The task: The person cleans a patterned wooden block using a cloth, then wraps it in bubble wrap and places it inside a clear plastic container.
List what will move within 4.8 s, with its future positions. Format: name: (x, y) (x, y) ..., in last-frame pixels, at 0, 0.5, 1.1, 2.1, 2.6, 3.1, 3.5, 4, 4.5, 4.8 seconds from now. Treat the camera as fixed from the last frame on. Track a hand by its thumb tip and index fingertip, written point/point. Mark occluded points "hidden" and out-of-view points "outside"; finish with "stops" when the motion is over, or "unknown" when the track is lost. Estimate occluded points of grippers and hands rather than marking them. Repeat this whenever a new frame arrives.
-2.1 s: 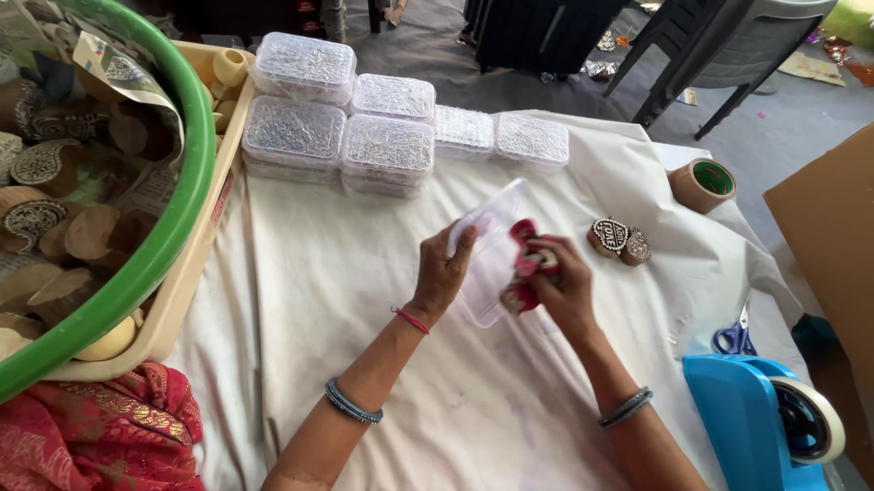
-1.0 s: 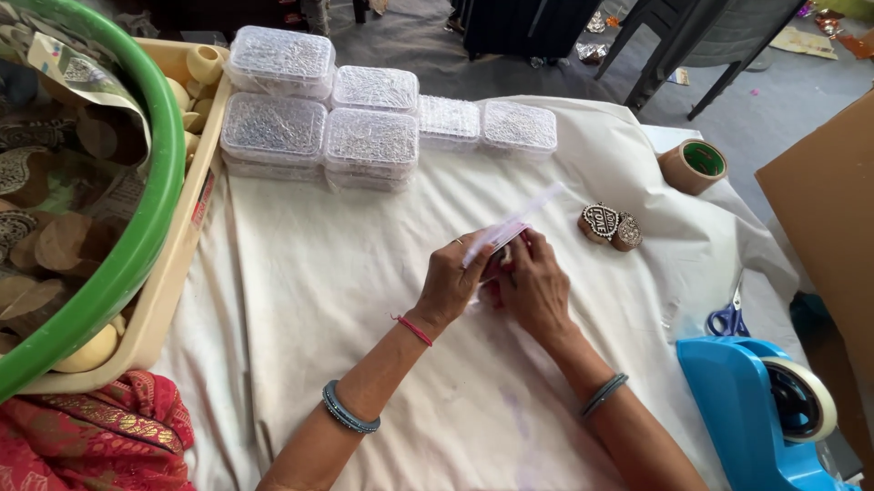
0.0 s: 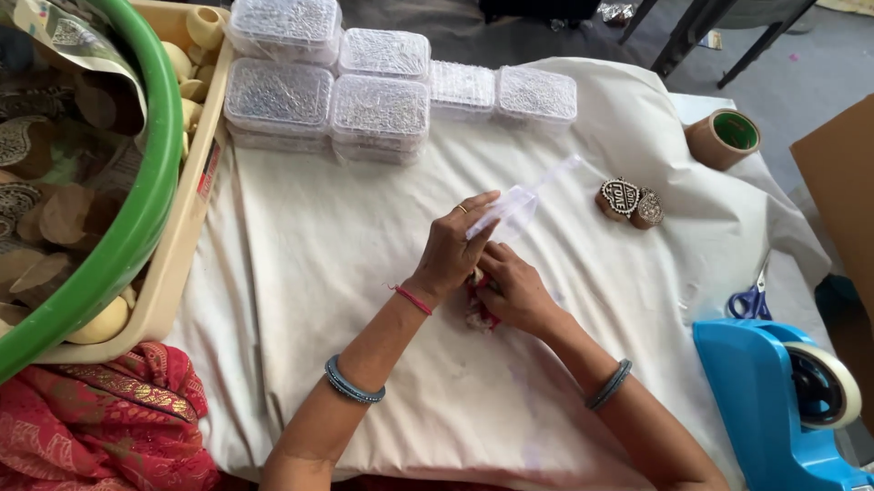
clear plastic container with hinged lid: (511, 218) (521, 217) (518, 210) (509, 199) (517, 222) (518, 222) (519, 211) (512, 207) (525, 222) (531, 227)
red and green patterned cloth: (482, 300) (504, 277) (499, 253) (506, 249) (483, 303) (496, 293) (517, 243) (498, 277) (489, 294) (514, 280)
left hand: (495, 219)/(496, 200) (504, 236)/(507, 213) (496, 220)/(499, 206) (483, 211)/(488, 201) (498, 226)/(500, 213) (499, 225)/(501, 213) (500, 221)/(500, 210) (488, 213)/(488, 212) (501, 225)/(506, 215) (507, 236)/(512, 218)
right hand: (484, 293)/(467, 260) (500, 268)/(505, 258) (506, 245)/(520, 205) (510, 237)/(515, 206) (487, 288)/(481, 272) (492, 282)/(489, 255) (521, 249)/(523, 212) (504, 270)/(498, 243) (486, 297)/(474, 263) (509, 280)/(514, 271)

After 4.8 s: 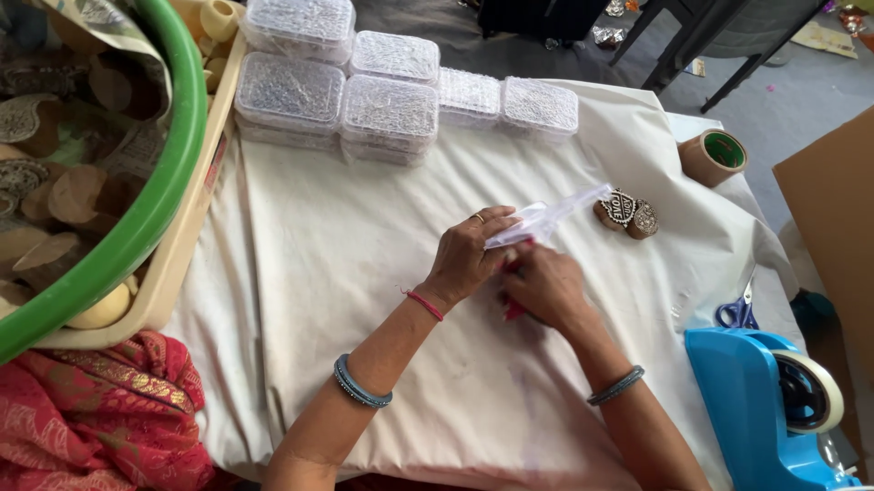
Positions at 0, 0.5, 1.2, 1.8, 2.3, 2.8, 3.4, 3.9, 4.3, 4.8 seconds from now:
clear plastic container with hinged lid: (535, 226) (455, 196) (435, 180) (514, 226) (517, 229) (493, 205) (493, 216) (496, 199) (522, 210) (523, 259)
red and green patterned cloth: (515, 280) (515, 266) (486, 269) (571, 250) (561, 262) (556, 235) (547, 238) (500, 241) (585, 224) (620, 216)
left hand: (510, 235)/(516, 218) (446, 192)/(460, 193) (410, 192)/(434, 180) (493, 213)/(506, 220) (503, 218)/(500, 185) (476, 199)/(474, 209) (477, 231)/(476, 216) (484, 227)/(493, 224) (495, 227)/(504, 224) (494, 243)/(499, 208)
right hand: (509, 280)/(514, 271) (516, 264)/(513, 248) (491, 285)/(495, 240) (575, 222)/(534, 216) (569, 225)/(540, 221) (568, 234)/(565, 222) (540, 247)/(547, 223) (497, 289)/(493, 280) (593, 219)/(596, 202) (642, 212)/(647, 202)

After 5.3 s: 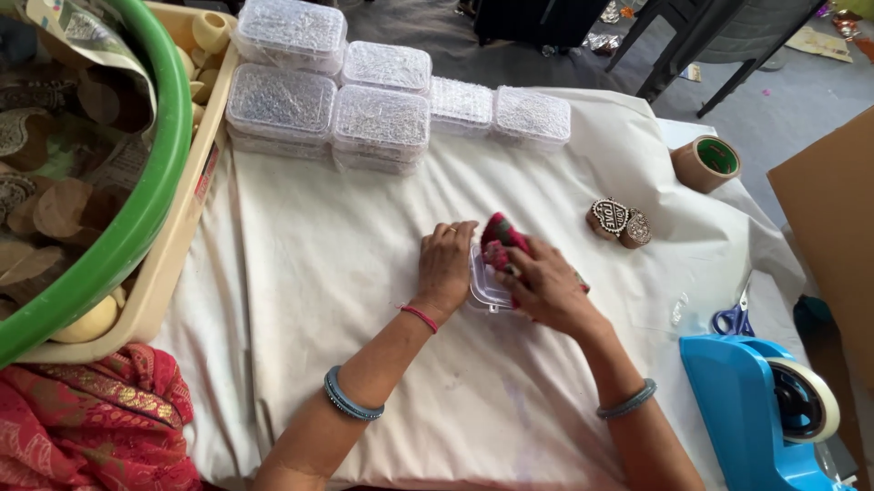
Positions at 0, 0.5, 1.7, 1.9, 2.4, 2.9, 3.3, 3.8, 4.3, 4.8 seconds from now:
clear plastic container with hinged lid: (489, 277) (500, 277) (473, 290) (468, 292) (492, 276) (471, 244) (498, 241) (464, 219) (499, 244) (493, 226)
red and green patterned cloth: (505, 247) (524, 237) (500, 264) (499, 255) (545, 233) (544, 240) (559, 239) (545, 244) (580, 227) (518, 256)
left hand: (472, 255)/(481, 225) (463, 252)/(463, 206) (465, 259)/(459, 196) (457, 256)/(450, 193) (478, 251)/(488, 230) (443, 220)/(446, 213) (473, 230)/(481, 232) (437, 203)/(446, 208) (488, 243)/(488, 230) (469, 249)/(488, 246)
right hand: (502, 279)/(506, 261) (518, 257)/(517, 239) (471, 297)/(477, 275) (483, 283)/(485, 269) (554, 227)/(543, 216) (539, 245)/(542, 233) (572, 227)/(560, 217) (547, 238)/(544, 232) (561, 229)/(573, 217) (505, 282)/(520, 259)

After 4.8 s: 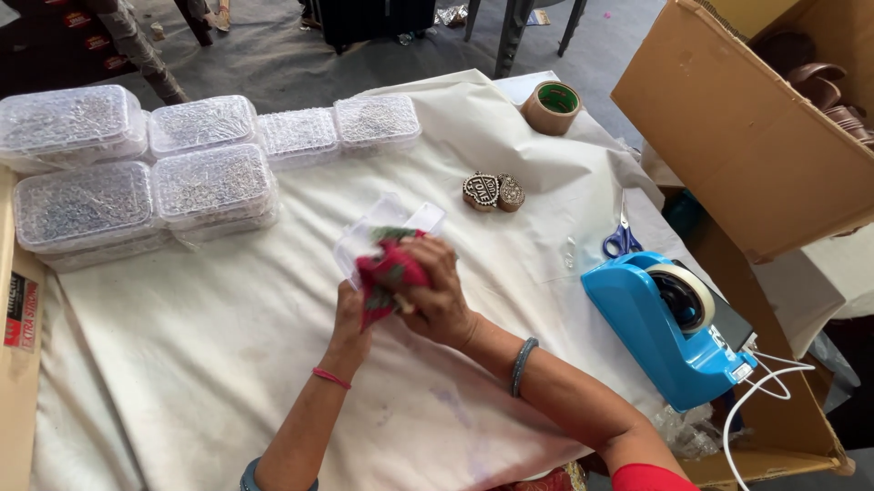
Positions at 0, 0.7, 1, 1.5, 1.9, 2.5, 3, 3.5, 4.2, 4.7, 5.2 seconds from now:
clear plastic container with hinged lid: (374, 245) (380, 265) (358, 268) (400, 311) (368, 292) (348, 253) (370, 256) (394, 243) (382, 234) (312, 230) (302, 234)
red and green patterned cloth: (389, 274) (431, 251) (420, 255) (400, 270) (413, 265) (423, 263) (386, 250) (409, 277) (402, 317) (447, 228) (363, 298)
left hand: (358, 277)/(378, 265) (368, 265)/(377, 249) (347, 257)/(343, 244) (386, 282)/(343, 229) (369, 269)/(297, 218) (321, 249)/(339, 254) (348, 251)/(359, 232) (374, 260)/(372, 230) (365, 260)/(363, 229) (275, 241)/(301, 223) (265, 250)/(291, 228)
right hand: (387, 303)/(391, 277) (442, 221)/(410, 224) (419, 256)/(405, 230) (412, 253)/(391, 244) (412, 251)/(394, 245) (407, 245)/(407, 232) (395, 281)/(389, 259) (399, 268)/(398, 264) (389, 307)/(367, 289) (448, 231)/(440, 207) (384, 319)/(367, 294)

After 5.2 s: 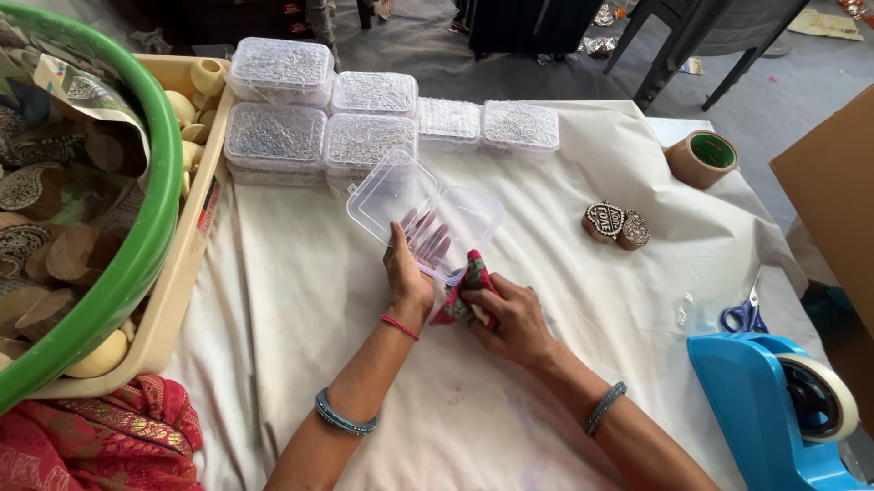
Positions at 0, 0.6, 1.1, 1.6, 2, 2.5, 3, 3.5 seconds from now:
clear plastic container with hinged lid: (425, 217) (478, 241) (510, 273) (467, 231) (468, 232) (464, 239) (465, 231) (490, 240)
red and green patterned cloth: (467, 291) (525, 279) (513, 303) (526, 272) (543, 261) (512, 267) (476, 286) (547, 255)
left hand: (392, 223)/(415, 210) (439, 222)/(469, 224) (484, 253)/(492, 222) (442, 229)/(451, 216) (448, 239)/(454, 224) (455, 258)/(464, 250) (447, 247)/(469, 243) (476, 265)/(492, 263)
right hand: (480, 316)/(472, 288) (535, 251)/(516, 231) (517, 266)/(495, 272) (546, 252)/(540, 240) (543, 249)/(549, 230) (505, 282)/(507, 260) (482, 310)/(482, 301) (540, 266)/(540, 246)

